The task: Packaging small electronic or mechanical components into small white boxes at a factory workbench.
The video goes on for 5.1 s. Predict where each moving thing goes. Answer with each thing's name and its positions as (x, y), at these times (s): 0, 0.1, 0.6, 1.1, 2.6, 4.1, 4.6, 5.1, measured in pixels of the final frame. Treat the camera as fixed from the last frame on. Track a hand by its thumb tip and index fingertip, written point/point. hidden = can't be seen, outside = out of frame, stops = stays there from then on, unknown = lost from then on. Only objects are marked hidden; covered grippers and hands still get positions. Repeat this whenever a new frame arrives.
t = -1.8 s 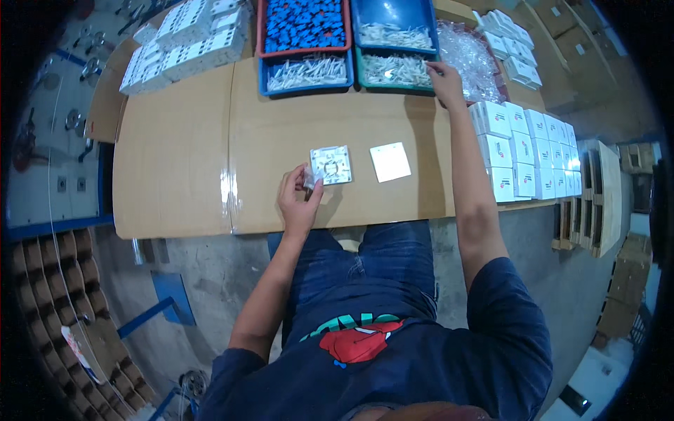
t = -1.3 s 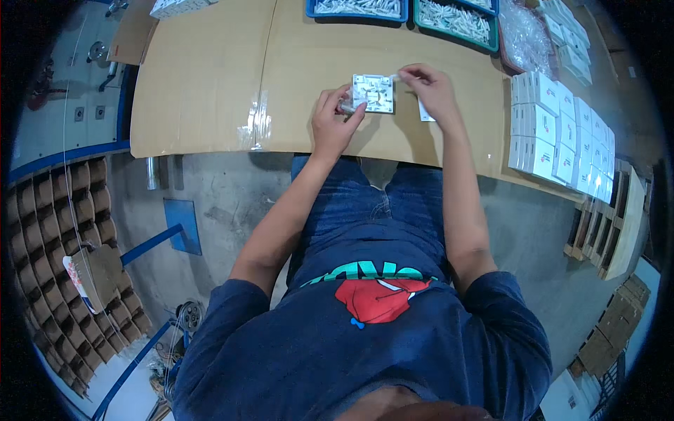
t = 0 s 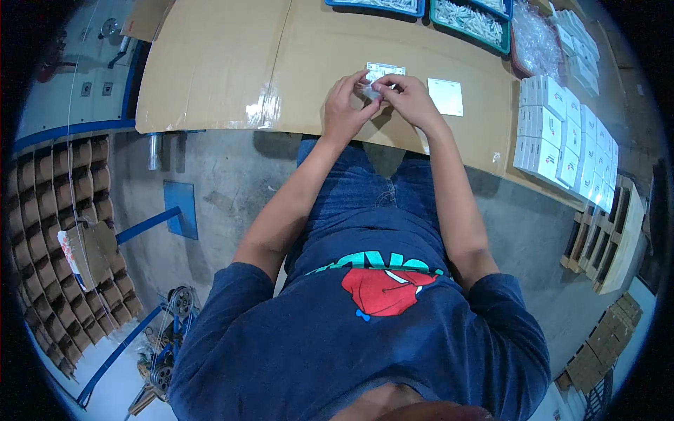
small clear plastic bag: (370, 92) (369, 91) (367, 91) (362, 89) (361, 88) (377, 95) (391, 100) (400, 87)
left hand: (379, 99)/(367, 73) (378, 99)/(367, 73) (372, 96)/(363, 75) (375, 95)/(362, 76) (375, 92)/(363, 75) (387, 101)/(380, 77) (389, 94)/(390, 89) (393, 78)/(394, 70)
right hand: (377, 87)/(375, 87) (378, 87)/(377, 86) (376, 87)/(375, 83) (416, 9)/(415, 6) (417, 28)/(414, 25) (395, 93)/(395, 90) (404, 105)/(408, 102) (424, 84)/(420, 71)

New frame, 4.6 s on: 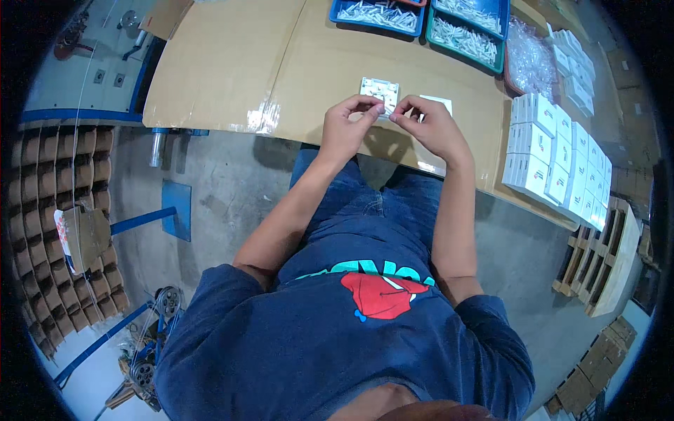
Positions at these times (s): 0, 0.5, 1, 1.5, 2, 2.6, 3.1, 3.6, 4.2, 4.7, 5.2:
small clear plastic bag: (381, 114) (388, 99) (387, 99) (387, 101) (389, 102) (389, 103) (389, 105) (390, 110) stops
left hand: (379, 107)/(381, 103) (381, 91)/(384, 84) (378, 91)/(381, 82) (378, 92)/(380, 84) (381, 94)/(383, 84) (382, 96)/(385, 86) (381, 98)/(383, 93) (383, 104)/(383, 97) (384, 104)/(383, 100) stops
right hand: (394, 119)/(398, 117) (411, 97)/(408, 85) (404, 98)/(401, 93) (405, 96)/(405, 93) (405, 99)/(402, 95) (403, 98)/(401, 94) (401, 100)/(400, 98) (398, 102)/(400, 101) (395, 103)/(395, 99) (394, 107)/(394, 104) (390, 108)/(392, 106)

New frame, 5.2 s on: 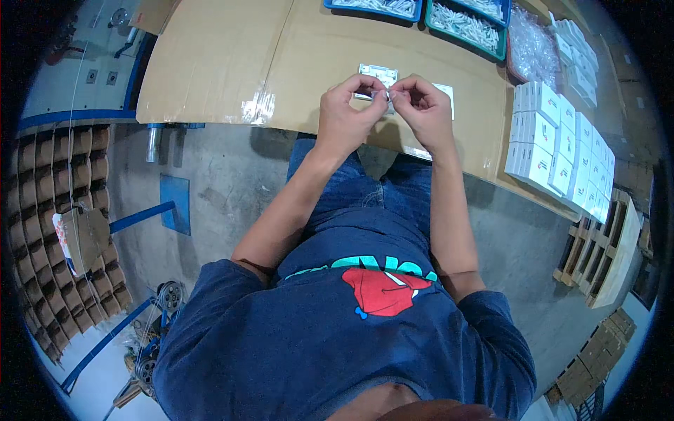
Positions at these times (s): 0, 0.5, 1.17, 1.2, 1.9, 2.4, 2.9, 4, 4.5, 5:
small clear plastic bag: (389, 100) (388, 100) (385, 96) (385, 96) (389, 97) (380, 113) (378, 110) (378, 88) stops
left hand: (384, 95)/(381, 90) (384, 95)/(381, 88) (375, 93)/(377, 87) (375, 93)/(378, 87) (382, 97)/(385, 93) (373, 109)/(374, 101) (371, 111)/(369, 102) (368, 82)/(365, 77) (366, 87)/(362, 81) (367, 85)/(363, 75)
right hand: (389, 95)/(391, 93) (390, 94)/(392, 92) (397, 91)/(395, 89) (397, 90)/(395, 88) (405, 88)/(400, 80) (395, 112)/(387, 106) (388, 115)/(385, 107) (386, 91)/(385, 87) (385, 99)/(384, 92) (390, 90)/(391, 87)

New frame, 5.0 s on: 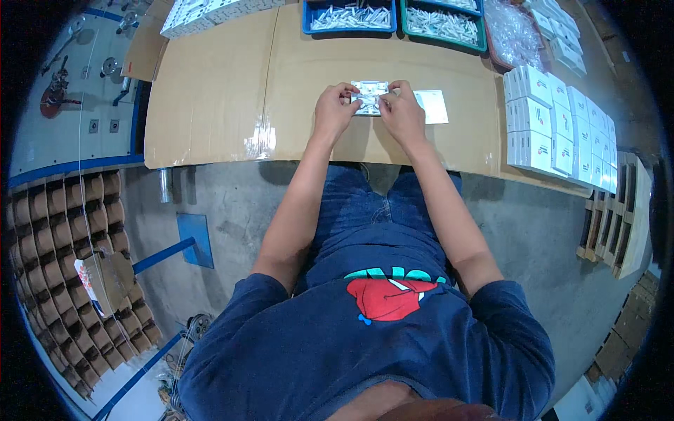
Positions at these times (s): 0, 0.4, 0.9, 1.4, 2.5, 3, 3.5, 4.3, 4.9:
left hand: (360, 103)/(354, 94) (361, 103)/(358, 99) (362, 103)/(356, 99) (362, 103)/(357, 97) (371, 121)/(349, 86) stops
right hand: (382, 105)/(383, 102) (382, 97)/(384, 96) (382, 92)/(384, 91) (387, 107)/(386, 99) (407, 56)/(407, 53) outside outside (410, 93)/(407, 80) (405, 101)/(404, 83)

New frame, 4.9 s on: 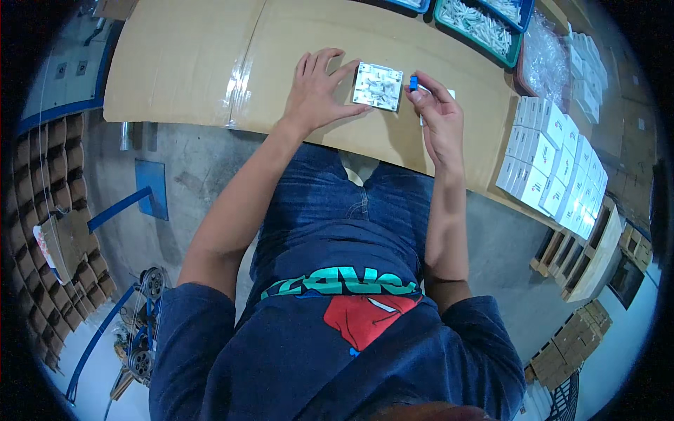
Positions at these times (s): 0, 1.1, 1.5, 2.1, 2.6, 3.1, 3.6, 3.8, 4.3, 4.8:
white square box base: (377, 86) (377, 86) (377, 86) (377, 86) (377, 86) (376, 84) (360, 65) (365, 89) (375, 95) (375, 111)
white square lid with logo: (437, 107) (437, 107) (437, 107) (437, 107) (436, 107) (443, 101) (479, 123) (476, 120) (480, 126) (463, 127)
small clear plastic bag: (377, 88) (377, 88) (377, 88) (377, 88) (377, 88) (376, 86) (363, 62) (365, 90) (375, 97) (375, 111)
small blue connector: (414, 82) (365, 69) (364, 69) (364, 68) (364, 69) (363, 69) (348, 52) (357, 68) (361, 70) (365, 86)
left hand: (365, 107)/(358, 62) (366, 107)/(359, 62) (367, 108)/(358, 62) (367, 107)/(359, 61) (367, 107)/(357, 62) (364, 104)/(356, 62) (341, 75)/(349, 53) (334, 78)/(362, 66) (344, 83)/(387, 81) (351, 90)/(395, 93)
right hand: (413, 95)/(417, 73) (370, 77)/(370, 62) (371, 78)/(370, 63) (369, 76)/(371, 63) (445, 102)/(461, 93) (443, 106)/(455, 101) (501, 129)/(484, 103) (502, 128)/(482, 98) (511, 134)/(487, 98) (466, 129)/(469, 89)

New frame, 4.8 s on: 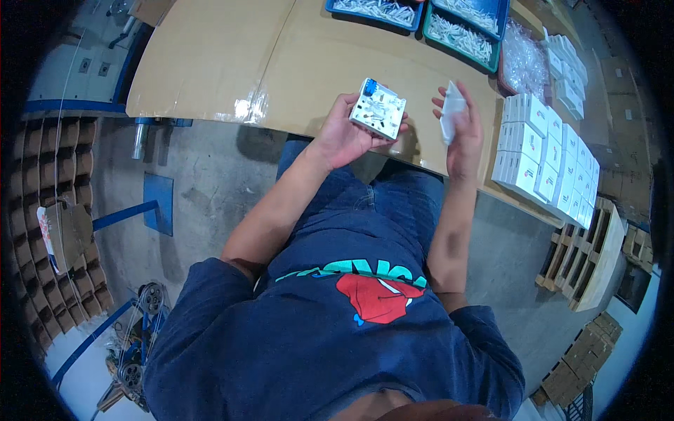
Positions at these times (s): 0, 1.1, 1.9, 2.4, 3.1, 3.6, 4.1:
white square box base: (378, 109) (381, 115) (384, 124) (385, 111) (402, 105) (398, 93) (396, 113)
white square lid with logo: (452, 112) (389, 115) (388, 122) (385, 108) (402, 103) (398, 91) (397, 111)
left hand: (358, 89)/(394, 93) (366, 95)/(394, 103) (368, 99)/(392, 104) (363, 92)/(387, 95) (384, 108)/(393, 105) (380, 101)/(389, 100) (380, 101)/(385, 102)
right hand: (454, 114)/(455, 86) (374, 137)/(387, 93) (379, 146)/(384, 101) (378, 136)/(404, 88) (419, 109)/(421, 99) (395, 116)/(396, 106) (412, 114)/(428, 85)

